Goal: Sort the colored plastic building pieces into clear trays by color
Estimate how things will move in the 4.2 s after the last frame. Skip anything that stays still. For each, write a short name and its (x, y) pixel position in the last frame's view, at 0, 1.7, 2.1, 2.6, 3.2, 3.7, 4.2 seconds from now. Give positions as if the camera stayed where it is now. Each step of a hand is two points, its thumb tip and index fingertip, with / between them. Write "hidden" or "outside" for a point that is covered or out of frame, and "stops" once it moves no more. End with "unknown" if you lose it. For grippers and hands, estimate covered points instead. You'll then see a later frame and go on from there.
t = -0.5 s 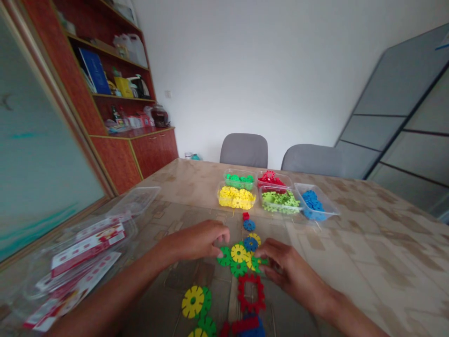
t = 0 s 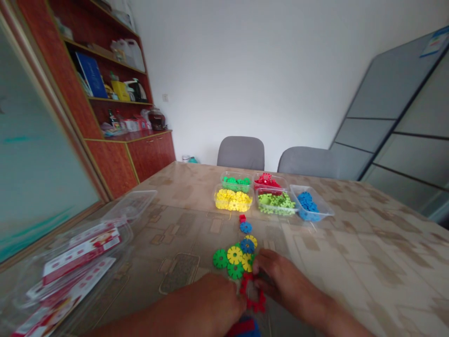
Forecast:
red ring of building pieces: (253, 293) (254, 292) (252, 290) (257, 298) (263, 291) (257, 298) hidden
red building piece: hidden hidden (231, 317) (232, 228) (251, 202) (263, 187) hidden
small red building piece: (243, 219) (243, 219) (243, 219) (243, 219) (245, 222) (264, 187) hidden
left hand: (224, 336)/(232, 329) outside/(231, 332) (225, 333)/(228, 327) (231, 234)/(234, 230) (242, 226)/(244, 222) (270, 192)/(269, 185) (258, 198)/(258, 192)
right hand: (262, 284)/(257, 282) (262, 305)/(254, 300) (260, 295)/(251, 292) (264, 308)/(256, 303) (266, 310)/(260, 293) (269, 318)/(254, 301) unknown

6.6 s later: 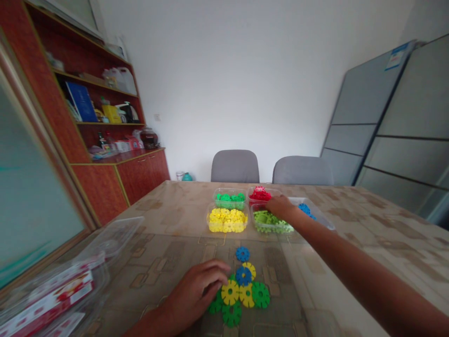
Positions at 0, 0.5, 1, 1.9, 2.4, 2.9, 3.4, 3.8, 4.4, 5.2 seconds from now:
red ring of building pieces: hidden (271, 193) (266, 193) (262, 195) (261, 196) hidden hidden hidden hidden hidden
bunch of blue flower discs: (243, 276) (243, 276) (243, 276) (243, 276) (243, 276) (243, 276) (243, 276) (243, 276) (243, 276) (244, 301)
yellow flower disc: (230, 292) (230, 292) (230, 292) (230, 292) (230, 292) (230, 292) (230, 292) (229, 292) (220, 315) (210, 318)
left hand: (219, 284)/(227, 292) (221, 284)/(228, 293) (222, 281)/(227, 292) (224, 283)/(229, 294) (221, 281)/(227, 292) (190, 304)/(202, 282) outside (222, 308)/(240, 283) outside/(236, 307) (209, 332)/(220, 319)
right hand: (263, 209)/(262, 203) (273, 193)/(273, 189) (265, 193)/(265, 189) (260, 197)/(260, 193) (262, 199)/(262, 196) (267, 260)/(259, 262) outside (255, 269)/(236, 254) (251, 281)/(246, 272) (253, 309)/(245, 295)

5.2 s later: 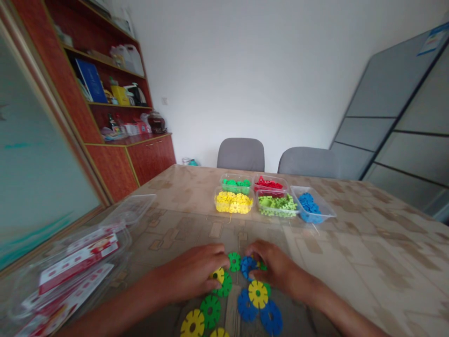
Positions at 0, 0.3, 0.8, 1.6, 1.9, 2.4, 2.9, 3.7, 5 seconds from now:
bunch of blue flower discs: (248, 267) (259, 266) (269, 313) (251, 281) (256, 270) (320, 201) hidden hidden hidden
blue flower disc: (247, 305) (247, 305) (244, 305) (246, 284) hidden hidden hidden hidden hidden
yellow flower disc: (218, 276) hidden hidden hidden hidden (217, 279) (218, 280) (210, 279) (200, 310)
yellow flower disc: (253, 245) (253, 245) (253, 245) (253, 245) (253, 245) (253, 245) (253, 245) (254, 292) (242, 331)
yellow flower disc: (258, 294) (258, 294) (258, 294) (258, 294) (258, 294) (258, 294) (258, 294) (250, 301) (237, 335)
left hand: (216, 287)/(226, 278) (239, 305)/(240, 284) (239, 332)/(244, 295) (236, 284)/(235, 273) (233, 279)/(236, 272) (225, 250)/(229, 250) (210, 286)/(227, 271) (208, 280)/(211, 288) (189, 331)/(207, 312)
right hand: (254, 275)/(247, 263) (259, 269)/(258, 265) (279, 336)/(268, 303) (255, 287)/(253, 273) (258, 270)/(259, 268) (322, 202)/(325, 204) (288, 218)/(286, 220) (255, 298)/(250, 288) outside/(239, 336)

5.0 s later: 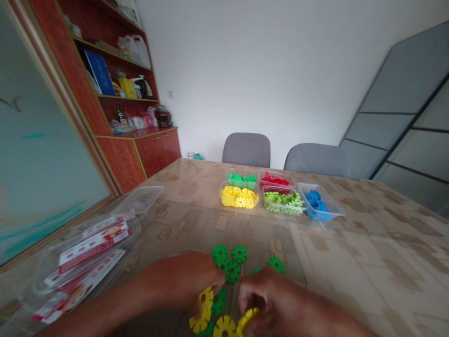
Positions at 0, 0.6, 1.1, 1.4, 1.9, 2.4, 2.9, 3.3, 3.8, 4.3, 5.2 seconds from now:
yellow flower disc: (206, 298) (214, 262) (229, 187) hidden hidden hidden hidden hidden hidden hidden hidden
yellow flower disc: (247, 320) (249, 299) (250, 283) (256, 269) (250, 187) hidden hidden hidden hidden hidden hidden
yellow flower disc: (245, 324) (246, 301) (247, 284) (254, 271) (250, 189) hidden hidden hidden hidden hidden hidden
yellow flower disc: (199, 318) (221, 273) (230, 190) hidden hidden hidden hidden hidden hidden hidden hidden
yellow flower disc: (224, 327) (238, 302) (248, 285) (254, 272) (250, 190) hidden hidden hidden hidden hidden hidden
green flower disc: (220, 254) (220, 254) (220, 254) (220, 254) (220, 254) (220, 254) (214, 253) (219, 264) (218, 265) (220, 283) (207, 277)
green flower disc: (276, 266) (276, 266) (276, 266) (276, 266) (276, 266) (276, 266) (275, 263) (259, 278) (253, 266) (245, 253) (242, 265)
green flower disc: (264, 281) (264, 281) (264, 281) (264, 281) (264, 281) (264, 281) (264, 281) (264, 290) (253, 269) (245, 255) (241, 267)
green flower disc: (239, 254) (239, 254) (239, 254) (239, 254) (239, 254) (239, 254) (239, 254) (239, 254) (239, 254) (241, 255) (239, 267)
green flower disc: hidden hidden (222, 269) (222, 269) (222, 269) (222, 269) (222, 269) (221, 267) (220, 268) (220, 285) (208, 278)
green flower disc: (218, 301) (218, 301) (218, 301) (218, 301) (218, 301) (218, 301) (218, 301) (218, 301) (218, 301) (217, 304) (207, 282)
left hand: (196, 316)/(213, 300) (214, 275)/(221, 272) (235, 187)/(233, 186) (232, 183)/(230, 179) (212, 212)/(217, 204) (217, 253)/(229, 242) (207, 265)/(218, 249) (213, 279)/(227, 260) (213, 282)/(226, 265) (212, 303)/(227, 283) (199, 289)/(209, 276)
right hand: outside/(244, 324) outside/(239, 335) (244, 290)/(253, 282) (248, 273)/(261, 269) (248, 183)/(253, 189) (273, 248)/(270, 246) (282, 273)/(278, 261) (270, 287)/(260, 276) (257, 273)/(253, 265) (246, 267)/(241, 254) (239, 281)/(232, 266)

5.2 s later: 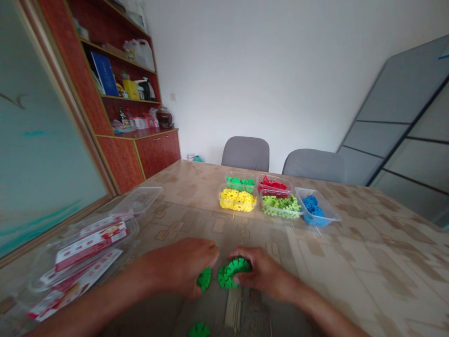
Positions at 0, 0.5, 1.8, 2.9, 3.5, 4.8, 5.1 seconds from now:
green flower disc: (204, 278) (202, 284) (226, 197) hidden hidden hidden hidden
green flower disc: (204, 280) (203, 286) (227, 198) hidden hidden hidden hidden
green flower disc: (203, 283) (202, 287) (231, 207) hidden hidden hidden hidden
left hand: (195, 291)/(206, 278) (192, 297)/(208, 277) (233, 202)/(233, 199) (216, 191)/(219, 188) (222, 191)/(220, 190) (220, 197)/(220, 196) (220, 196)/(220, 195)
right hand: (235, 283)/(229, 268) (240, 294)/(240, 278) (210, 317)/(213, 311) (252, 174)/(253, 174) (273, 239)/(268, 244) (294, 225)/(288, 225) (333, 222)/(329, 215)

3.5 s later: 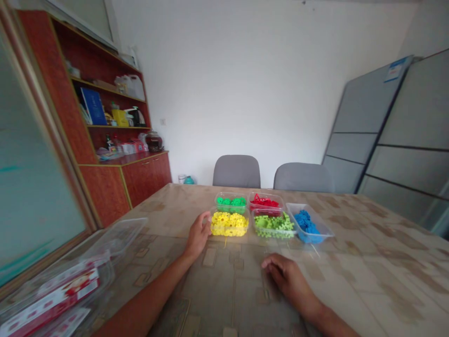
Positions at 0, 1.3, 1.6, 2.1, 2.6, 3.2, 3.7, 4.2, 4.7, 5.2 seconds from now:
clear tray of blue pieces: (307, 225) (307, 225) (308, 225) (306, 224) (306, 224) (320, 232) (302, 321) outside (244, 336) (244, 336)
left hand: (212, 216)/(211, 215) (211, 222)/(210, 221) (211, 222)/(211, 220) (206, 220)/(206, 216) (272, 290)/(288, 286) (282, 310)/(300, 301) outside/(280, 271) outside/(244, 296) (184, 264)/(189, 237) unknown
right hand: (269, 267)/(265, 273) (289, 248)/(284, 247) (328, 238)/(323, 231) (327, 233)/(330, 227) (319, 223)/(322, 221) (332, 222)/(329, 226) (304, 277)/(289, 274) outside/(247, 297) outside/(239, 303) outside/(235, 310)

